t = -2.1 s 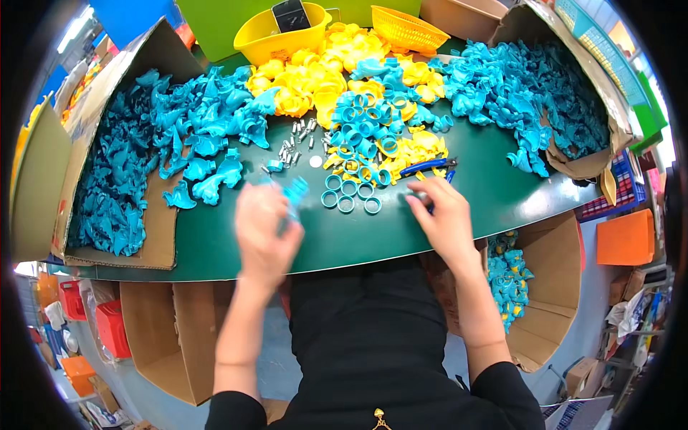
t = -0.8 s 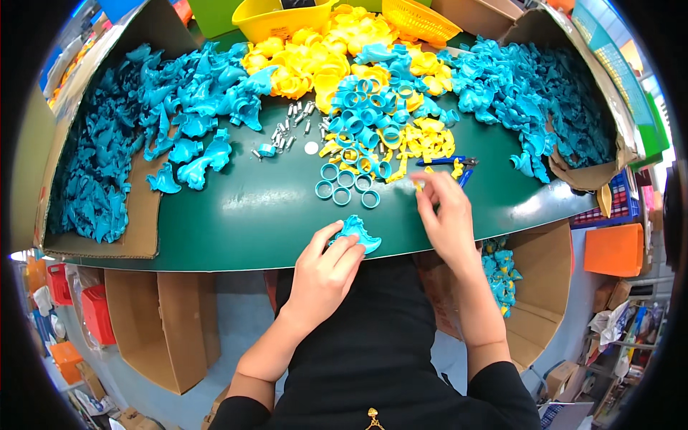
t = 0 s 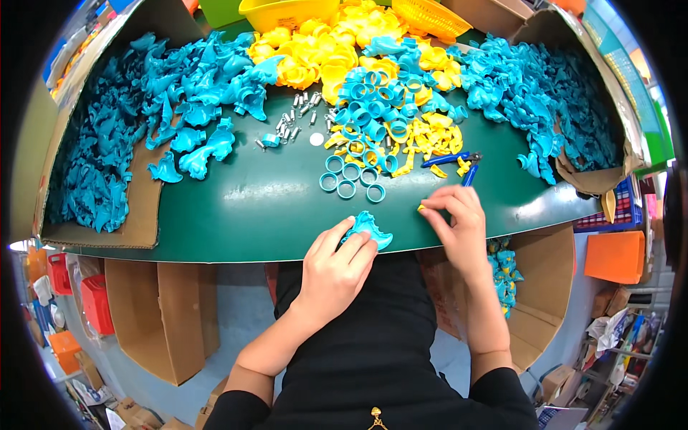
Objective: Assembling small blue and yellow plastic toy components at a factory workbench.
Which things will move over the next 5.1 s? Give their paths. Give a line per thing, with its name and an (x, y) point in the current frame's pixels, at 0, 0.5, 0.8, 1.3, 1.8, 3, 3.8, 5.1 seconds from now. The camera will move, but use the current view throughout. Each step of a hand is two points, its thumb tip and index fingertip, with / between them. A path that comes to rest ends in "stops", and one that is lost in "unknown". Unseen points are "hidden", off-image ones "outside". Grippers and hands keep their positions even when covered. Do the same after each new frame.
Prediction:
blue toy shell half: (369, 230) (364, 226) (348, 224) (346, 229) (346, 239) (341, 239) (356, 231) (350, 224)
yellow toy spine strip: (421, 209) (377, 225) (363, 228) (362, 237) (359, 248) (354, 248) (368, 249) (367, 250)
small metal pin: hidden hidden hidden hidden (366, 234) (366, 232) (384, 236) hidden
left hand: (368, 254)/(372, 243) (367, 251)/(370, 242) (345, 250)/(354, 240) (358, 254)/(348, 242) (353, 265)/(345, 252) (355, 259)/(343, 249) (350, 256)/(358, 242) (354, 251)/(358, 242)
right hand: (423, 212)/(425, 206) (383, 238)/(383, 229) (377, 198)/(377, 192) (328, 128)/(334, 121) (369, 233)/(369, 227) (403, 130)/(408, 138) (352, 68)/(354, 63) (368, 220)/(360, 214)

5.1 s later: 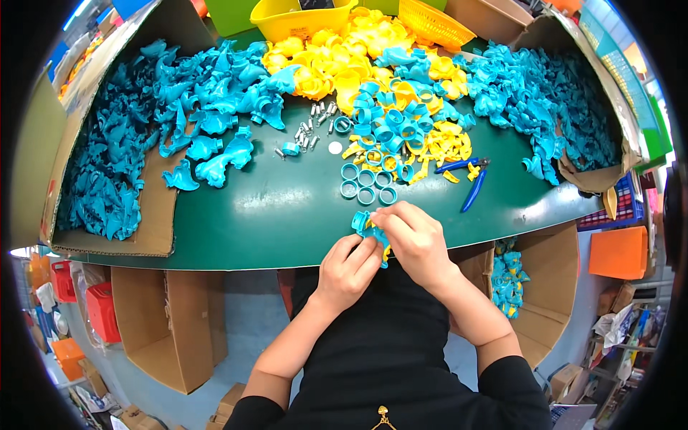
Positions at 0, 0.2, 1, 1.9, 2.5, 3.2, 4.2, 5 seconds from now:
blue toy shell half: (369, 229) (371, 228) (368, 226) (400, 263) (371, 249) (391, 254) (393, 258) (387, 243)
yellow toy spine strip: (386, 254) (388, 251) hidden (401, 245) (359, 236) (387, 247) (391, 250) hidden
small metal pin: hidden hidden hidden (381, 237) (342, 249) (381, 267) (389, 270) (356, 245)
yellow toy belly piece: (371, 223) (376, 221) (377, 221) (378, 268) (368, 268) (390, 276) (397, 282) (385, 259)
blue toy shell half: hidden hidden hidden (494, 138) (428, 218) (407, 253) (411, 259) (388, 274)
left hand: (372, 256)/(377, 246) (375, 256)/(379, 248) (375, 256)/(383, 246) (365, 251)/(394, 231) (360, 274)/(361, 215) (396, 286)/(383, 220) (391, 286)/(385, 221) (358, 256)/(369, 230)
right hand: (387, 224)/(380, 219) (388, 222)/(386, 215) (387, 231)/(383, 221) (506, 150)/(498, 138) (411, 223)/(431, 205) (397, 278)/(405, 232) (401, 285)/(405, 236) (394, 281)/(412, 252)

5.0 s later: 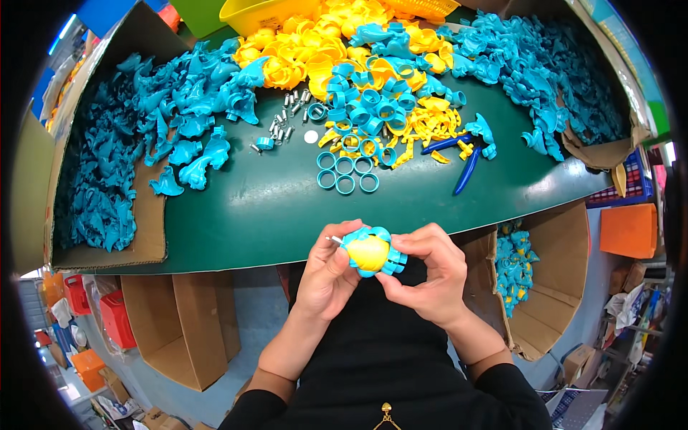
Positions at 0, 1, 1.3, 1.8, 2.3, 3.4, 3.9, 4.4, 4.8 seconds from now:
blue toy shell half: (369, 235) (385, 168) (362, 176) (342, 215) (346, 235) (325, 211) (331, 215) (353, 211) (352, 217)
yellow toy spine strip: hidden (397, 155) (359, 173) hidden hidden hidden hidden hidden hidden
small metal pin: (335, 240) (414, 155) (398, 167) (354, 199) (299, 240) (286, 214) (296, 200) (338, 195) (324, 192)
yellow toy belly piece: (368, 253) hidden hidden (357, 230) (346, 257) (319, 228) (327, 229) (355, 221) (340, 224)
blue toy shell half: (372, 269) (386, 176) (364, 184) (342, 239) (346, 278) (334, 235) (343, 241) (392, 211) (426, 189)
blue plastic ring: (369, 183) (369, 183) (372, 197) (380, 231) (389, 271) (351, 229) (369, 206) (384, 187) (384, 187)
left hand: (337, 252)/(351, 221) (328, 216)/(332, 191) (334, 220)/(339, 202) (306, 229)/(331, 191) (310, 253)/(334, 204) (291, 206)/(311, 187) (305, 217)/(315, 183) (356, 217)/(356, 178) (309, 199)/(353, 172)
right hand: (380, 275)/(395, 244) (390, 192)/(394, 153) (369, 196)/(371, 158) (346, 263)/(372, 198) (356, 288)/(387, 258) (351, 248)/(354, 228) (369, 218)/(362, 181) (380, 220)/(364, 184) (450, 206)/(432, 185)

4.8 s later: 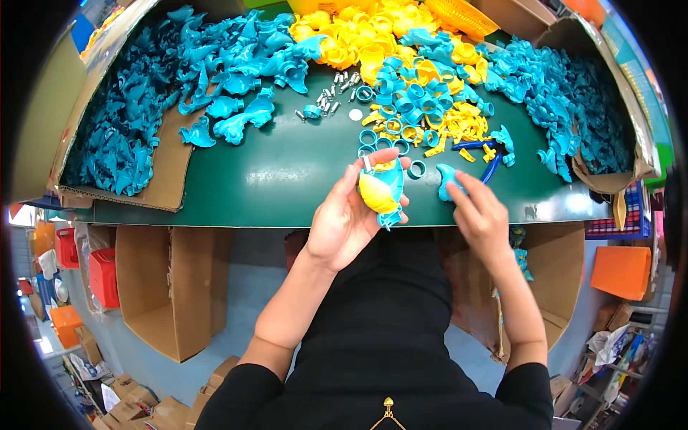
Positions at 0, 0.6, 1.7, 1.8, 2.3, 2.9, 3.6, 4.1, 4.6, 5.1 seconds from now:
blue toy shell half: (389, 189) (402, 203) (409, 204) (407, 201) (405, 213) (434, 158) (452, 169) (402, 183) (411, 188) (475, 209)
yellow toy spine strip: hidden (398, 196) hidden hidden (387, 220) (437, 152) (469, 165) (398, 188) (412, 189) hidden
small metal pin: (367, 162) (384, 213) (380, 196) (376, 195) (408, 220) (453, 157) (481, 171) (421, 189) (431, 185) hidden
yellow toy belly piece: (376, 195) (398, 230) (406, 219) (406, 215) (422, 223) hidden hidden hidden hidden hidden
blue toy shell half: (448, 183) (423, 206) (415, 235) (413, 232) (403, 230) (432, 166) (453, 177) (401, 195) (414, 196) (475, 217)
blue plastic ring: (417, 169) (417, 169) (417, 169) (417, 169) (417, 169) (417, 169) (408, 193) hidden hidden hidden
left hand: (354, 165)/(394, 151) (383, 219)/(398, 169) (375, 202)/(395, 183) (372, 205)/(390, 180) (389, 236)/(387, 205) (367, 186)/(365, 169) (403, 207)/(404, 186) (390, 213)/(386, 170) (402, 197)/(398, 181) (400, 231)/(404, 195)
right hand: (467, 202)/(455, 178) (411, 229)/(424, 176) (402, 247)/(424, 196) (405, 242)/(426, 201) (408, 251)/(426, 192) (429, 180)/(442, 141) (452, 188)/(464, 160) (401, 210)/(409, 173) (416, 194)/(413, 178) (500, 197)/(478, 196)

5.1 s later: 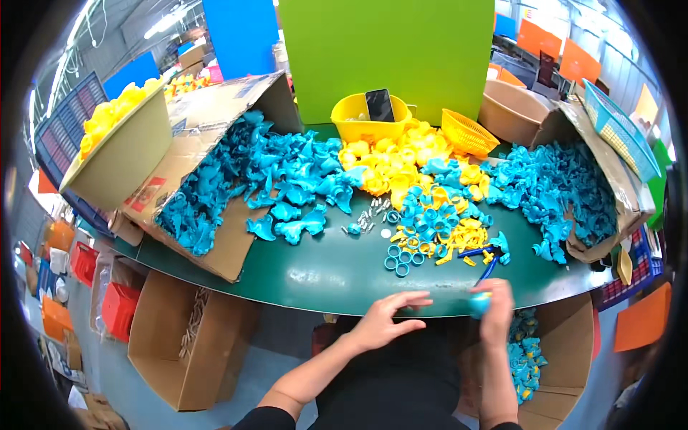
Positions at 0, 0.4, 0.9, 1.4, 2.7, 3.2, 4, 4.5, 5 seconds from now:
blue toy shell half: (353, 177) (361, 175) (342, 220) (372, 272) (410, 302) (417, 298) (414, 299) (411, 292) (410, 303)
small metal pin: hidden hidden hidden hidden hidden (416, 285) (419, 286) (416, 281) (427, 298)
yellow toy spine strip: hidden hidden hidden hidden hidden (443, 275) (422, 298) (420, 293) (418, 311)
left hand: (418, 320)/(423, 293) (367, 196)/(361, 171) (325, 204)/(347, 202) (368, 267)/(372, 256) (406, 317)/(410, 299) (412, 319)/(417, 306) (407, 317)/(414, 308) (407, 313)/(415, 302) (407, 322)/(407, 307)
right hand: (499, 290)/(482, 292) (527, 339)/(526, 337) (437, 256)/(433, 249) (390, 228)/(391, 222) (426, 297)/(429, 290) (445, 281)/(449, 278) (429, 303)/(432, 298) (430, 298)/(431, 293) (407, 203)/(405, 198)

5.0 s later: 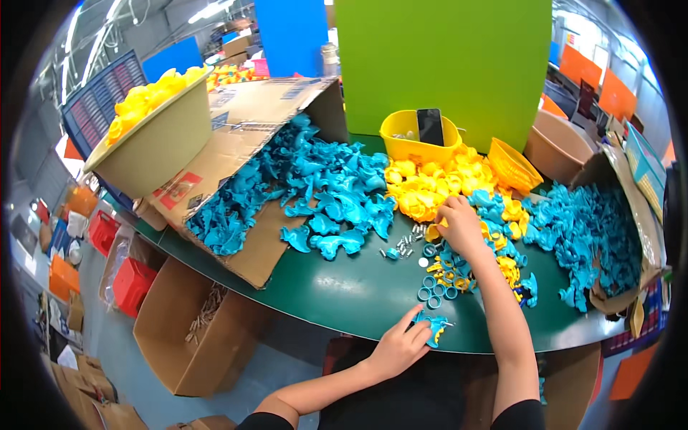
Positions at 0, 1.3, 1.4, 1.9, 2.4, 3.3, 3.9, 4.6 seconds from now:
blue toy shell half: (530, 288) (530, 288) (530, 288) (530, 288) (526, 281) (462, 337) (457, 338) (441, 341)
blue toy shell half: (432, 327) (421, 313) (422, 312) (455, 326) (449, 351) (452, 333) (448, 333) (445, 326)
small metal pin: (449, 324) hidden hidden hidden (445, 328) (445, 341) (444, 339) (442, 330)
yellow toy spine strip: (439, 335) (433, 335) (434, 332) (465, 336) (456, 337) (454, 329) (450, 326) (432, 328)
yellow toy belly piece: (434, 230) (429, 309) (429, 306) (460, 312) (436, 347) (452, 351) (450, 353) (455, 336)
left hand: (426, 344)/(428, 331) (418, 336)/(424, 330) (418, 335)/(425, 329) (419, 324)/(433, 322) (432, 332)/(450, 331) (452, 351)/(456, 312) (449, 355)/(454, 309) (425, 330)/(429, 322)
right hand: (443, 226)/(441, 221) (439, 313)/(439, 306) (439, 310)/(439, 304) (465, 321)/(467, 308) (522, 286)/(533, 280) (463, 349)/(470, 329) (459, 350)/(461, 331) (437, 356)/(465, 320)

